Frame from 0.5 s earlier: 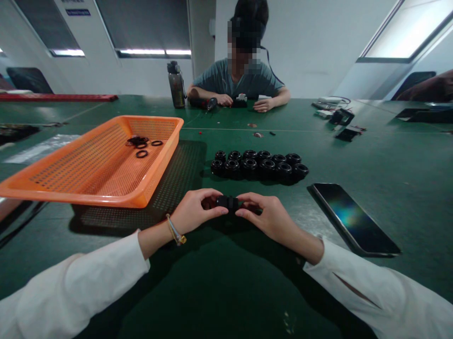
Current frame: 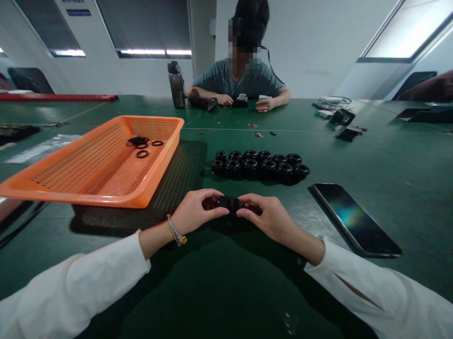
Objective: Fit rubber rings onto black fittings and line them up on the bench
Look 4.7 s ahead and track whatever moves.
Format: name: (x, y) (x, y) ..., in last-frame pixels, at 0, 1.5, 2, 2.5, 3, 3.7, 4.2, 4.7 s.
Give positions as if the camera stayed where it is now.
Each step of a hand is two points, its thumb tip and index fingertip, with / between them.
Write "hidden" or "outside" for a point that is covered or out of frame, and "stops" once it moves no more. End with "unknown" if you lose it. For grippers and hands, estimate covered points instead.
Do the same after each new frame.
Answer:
right hand: (235, 211)/(232, 205) (239, 205)/(234, 192) (240, 214)/(235, 199) (239, 214)/(236, 202) stops

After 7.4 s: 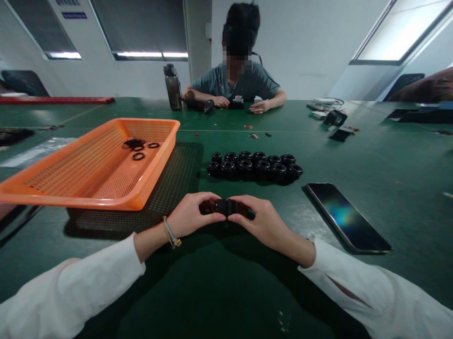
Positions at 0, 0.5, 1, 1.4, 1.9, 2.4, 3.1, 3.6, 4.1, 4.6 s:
left hand: (225, 217)/(223, 207) (225, 217)/(224, 204) (225, 214)/(223, 203) (225, 212)/(224, 202) (223, 211)/(222, 203) (223, 210)/(223, 203) (226, 215)/(224, 205) (226, 213)/(223, 203) (229, 210)/(220, 214) (228, 213)/(221, 216)
right hand: (230, 215)/(225, 203) (228, 213)/(224, 209) (227, 208)/(223, 208) (230, 212)/(224, 196) (228, 213)/(223, 201) (228, 211)/(222, 204) (227, 210)/(226, 215) (227, 208)/(224, 206) (230, 213)/(225, 197) (225, 217)/(222, 206)

